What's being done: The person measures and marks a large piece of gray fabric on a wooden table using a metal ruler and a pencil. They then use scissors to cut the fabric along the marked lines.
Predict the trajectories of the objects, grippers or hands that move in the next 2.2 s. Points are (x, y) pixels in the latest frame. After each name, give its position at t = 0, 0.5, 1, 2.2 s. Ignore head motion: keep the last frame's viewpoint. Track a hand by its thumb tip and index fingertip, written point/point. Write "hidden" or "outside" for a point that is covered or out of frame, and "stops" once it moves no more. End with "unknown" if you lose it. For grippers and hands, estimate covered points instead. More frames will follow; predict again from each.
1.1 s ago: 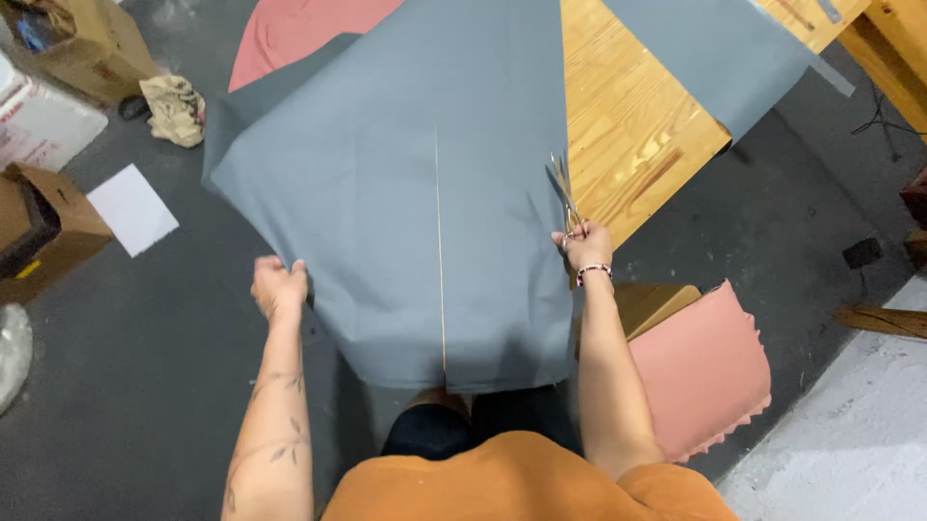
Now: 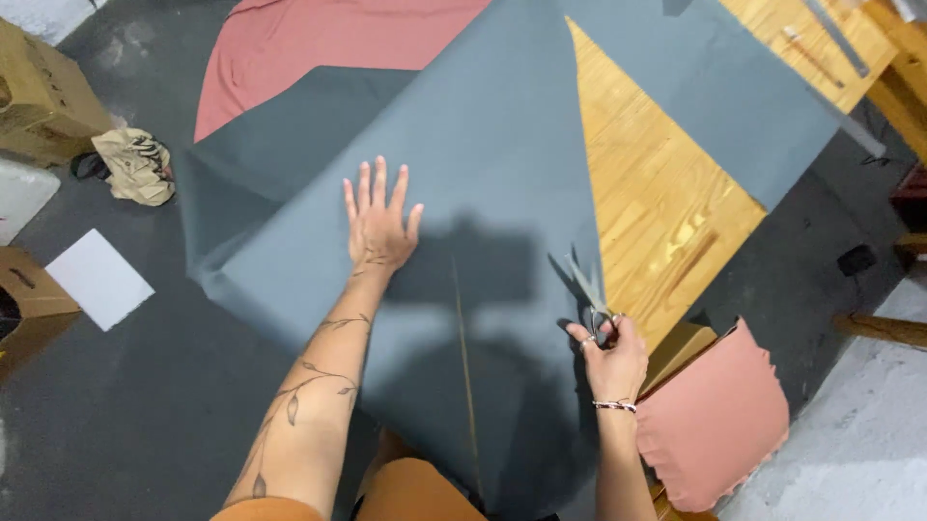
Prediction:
metal scissors: (594, 301) (503, 257) (459, 248) (455, 226)
left hand: (419, 205)/(405, 169) (416, 203)/(390, 165) (407, 199)/(384, 163) (412, 202)/(383, 162)
right hand: (570, 326)/(603, 334) (481, 280)/(497, 300) (457, 270)/(467, 297) (448, 244)/(457, 272)

